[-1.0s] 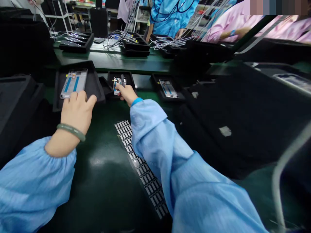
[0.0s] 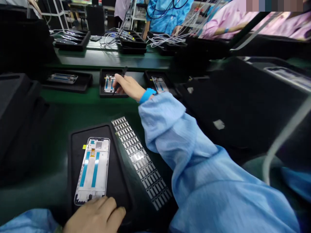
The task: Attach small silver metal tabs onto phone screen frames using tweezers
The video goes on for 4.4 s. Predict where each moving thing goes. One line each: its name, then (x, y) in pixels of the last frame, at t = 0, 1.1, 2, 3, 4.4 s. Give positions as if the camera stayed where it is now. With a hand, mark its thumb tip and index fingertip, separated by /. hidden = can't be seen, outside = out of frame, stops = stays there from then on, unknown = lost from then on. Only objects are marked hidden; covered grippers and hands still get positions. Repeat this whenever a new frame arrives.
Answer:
black tweezers: (122, 75) (143, 120) (144, 122) (144, 120) (146, 108)
left hand: (116, 227)/(124, 211) (130, 125)/(130, 122) (127, 125)/(127, 123) (126, 127)/(126, 124) (129, 139)/(130, 132)
right hand: (114, 75)/(112, 87) (133, 123)/(133, 123) (131, 123)/(131, 127) (132, 123)/(133, 127) (137, 107)/(137, 109)

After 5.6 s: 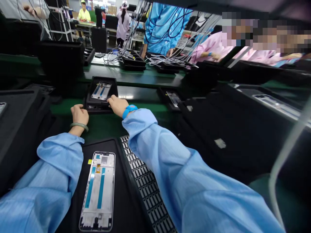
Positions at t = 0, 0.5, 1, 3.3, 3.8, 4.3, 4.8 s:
black tray with phone frame: (98, 107) (97, 109) (96, 110) (93, 108) (49, 140) outside hidden
black tray with phone frame: (102, 91) (96, 95) (93, 96) (91, 102) (45, 134) outside hidden
black tray with phone frame: (173, 98) (168, 96) (157, 94) (86, 85) (27, 103) outside hidden
black tweezers: hidden hidden hidden hidden hidden (87, 118) (150, 129)
left hand: (88, 108)/(84, 105) (83, 103)/(77, 102) (82, 105)/(76, 104) unknown
right hand: (110, 105)/(108, 103) (152, 102)/(156, 100) (143, 99)/(147, 98) (109, 93)/(115, 97) unknown

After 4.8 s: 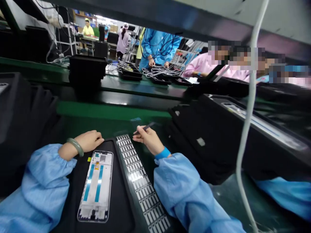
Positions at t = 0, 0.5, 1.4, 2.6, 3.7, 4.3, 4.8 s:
black tray with phone frame: (100, 186) (100, 186) (100, 186) (100, 186) (105, 191) stops
sheet of silver metal tabs: (139, 183) (141, 183) (138, 186) (141, 178) (125, 146) stops
black tweezers: (143, 129) (140, 130) (141, 131) (139, 130) (118, 141) (111, 147) (111, 148)
small silver metal tab: hidden hidden hidden (125, 134) (102, 152) (97, 159) (97, 160)
left hand: (104, 139)/(100, 141) (128, 141)/(125, 133) (128, 141)/(128, 139) (125, 136)/(123, 140) (94, 190)/(93, 166) unknown
right hand: (137, 126)/(138, 130) (133, 129)/(136, 130) (134, 129)/(137, 132) (134, 128)/(134, 127) (108, 143)/(110, 142) (100, 152)/(102, 151) (99, 153)/(102, 152)

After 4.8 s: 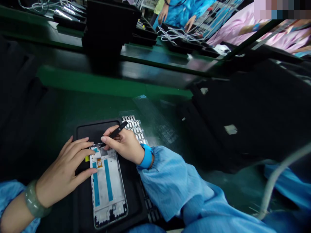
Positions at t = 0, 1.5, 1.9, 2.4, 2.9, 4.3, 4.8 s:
black tweezers: (115, 133) (115, 128) (113, 132) (111, 139) (113, 135) stops
left hand: (93, 170)/(95, 153) (98, 166)/(100, 148) stops
right hand: (101, 139)/(104, 136) (102, 134)/(103, 128) (102, 138)/(101, 131) (102, 140)/(100, 138) (100, 139)/(101, 136) stops

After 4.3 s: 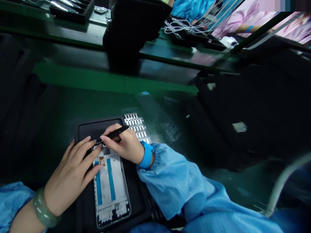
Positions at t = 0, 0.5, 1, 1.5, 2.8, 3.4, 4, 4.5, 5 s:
right hand: (102, 138)/(104, 135) (104, 138)/(105, 134) (106, 141)/(107, 136) (105, 143)/(105, 137) (106, 142)/(106, 140) (106, 143)/(105, 139) (107, 143)/(107, 140) (105, 141)/(105, 138) (103, 139)/(103, 135)

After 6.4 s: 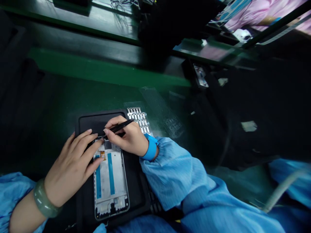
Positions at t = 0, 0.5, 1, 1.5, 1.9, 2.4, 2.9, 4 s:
black tweezers: (119, 127) (113, 131) (120, 127) (119, 128) (117, 130) (119, 129) (116, 129) (114, 131)
right hand: (107, 132)/(106, 127) (104, 134)/(101, 131) (106, 133)/(107, 130) (105, 133)/(106, 130) (104, 135)/(105, 132) (104, 134)/(105, 131) (101, 133)/(103, 130) (105, 133)/(104, 130)

